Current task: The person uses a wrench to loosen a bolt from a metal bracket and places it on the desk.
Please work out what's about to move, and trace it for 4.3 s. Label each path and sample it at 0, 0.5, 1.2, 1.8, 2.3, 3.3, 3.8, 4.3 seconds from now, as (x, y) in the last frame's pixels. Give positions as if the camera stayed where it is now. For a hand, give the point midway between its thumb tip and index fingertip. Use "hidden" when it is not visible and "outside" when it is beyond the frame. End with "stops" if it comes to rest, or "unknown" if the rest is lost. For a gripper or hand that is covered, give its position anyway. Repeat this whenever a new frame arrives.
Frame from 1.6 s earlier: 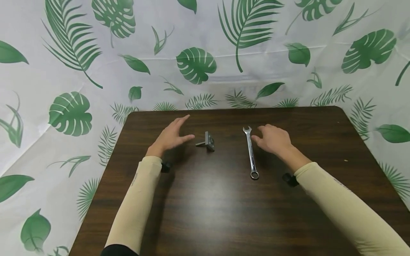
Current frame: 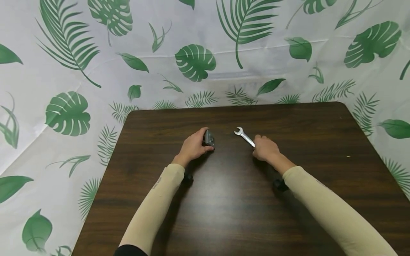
square metal bracket with bolt: (209, 139) (208, 140) (208, 131) (208, 128) stops
silver combination wrench: (256, 147) (260, 148) (257, 146) (241, 149) (237, 150) (242, 140) (242, 126) (243, 121)
left hand: (213, 138) (212, 139) (211, 132) (210, 129) (212, 127) (213, 129) (209, 128) (209, 128)
right hand: (258, 147) (260, 145) (253, 145) (236, 148) (231, 146) (233, 138) (234, 126) (235, 123)

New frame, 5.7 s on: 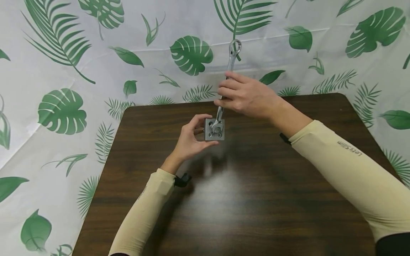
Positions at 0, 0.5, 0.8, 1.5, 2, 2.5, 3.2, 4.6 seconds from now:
silver combination wrench: (226, 91) (245, 102) (253, 130) (236, 152) (238, 150) (244, 145) (248, 137) (235, 88)
right hand: (224, 97) (240, 103) (243, 128) (231, 150) (233, 147) (238, 142) (240, 133) (229, 97)

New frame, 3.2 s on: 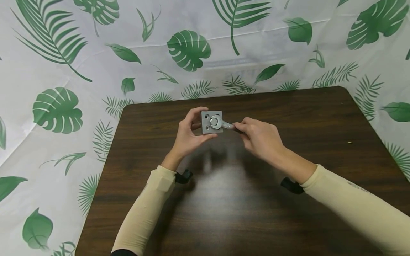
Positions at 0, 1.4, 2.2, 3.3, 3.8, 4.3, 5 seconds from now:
silver combination wrench: (247, 133) (233, 84) (239, 82) (239, 147) (234, 153) (229, 156) (222, 156)
right hand: (239, 129) (227, 93) (230, 87) (234, 144) (228, 148) (225, 151) (218, 148)

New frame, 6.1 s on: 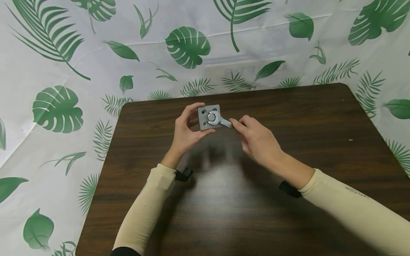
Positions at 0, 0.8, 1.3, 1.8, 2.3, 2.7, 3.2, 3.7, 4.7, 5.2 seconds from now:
silver combination wrench: (243, 131) (251, 110) (250, 96) (249, 91) (253, 127) (239, 144) (233, 149) (231, 152) (245, 132) (249, 110)
right hand: (237, 127) (244, 110) (238, 98) (240, 94) (243, 123) (233, 140) (227, 145) (226, 145) (237, 126) (242, 111)

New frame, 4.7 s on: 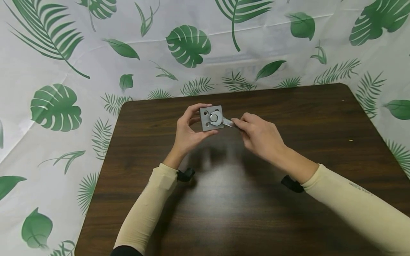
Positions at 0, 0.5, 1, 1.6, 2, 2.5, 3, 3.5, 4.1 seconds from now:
silver combination wrench: (246, 132) (250, 110) (245, 94) (235, 83) (251, 83) (252, 124) (241, 144) (238, 145) (243, 141)
right hand: (238, 126) (243, 110) (237, 100) (229, 91) (242, 87) (240, 120) (234, 140) (231, 140) (235, 134)

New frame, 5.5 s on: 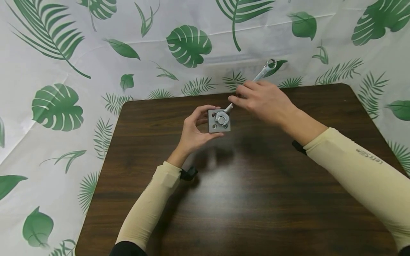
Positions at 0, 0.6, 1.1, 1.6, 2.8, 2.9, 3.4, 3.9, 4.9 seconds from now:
silver combination wrench: (246, 92) (243, 83) (262, 111) (248, 139) (246, 132) (250, 126) (252, 107) (246, 91) (254, 89)
right hand: (239, 98) (237, 91) (253, 110) (241, 135) (239, 127) (241, 124) (246, 110) (239, 100) (245, 95)

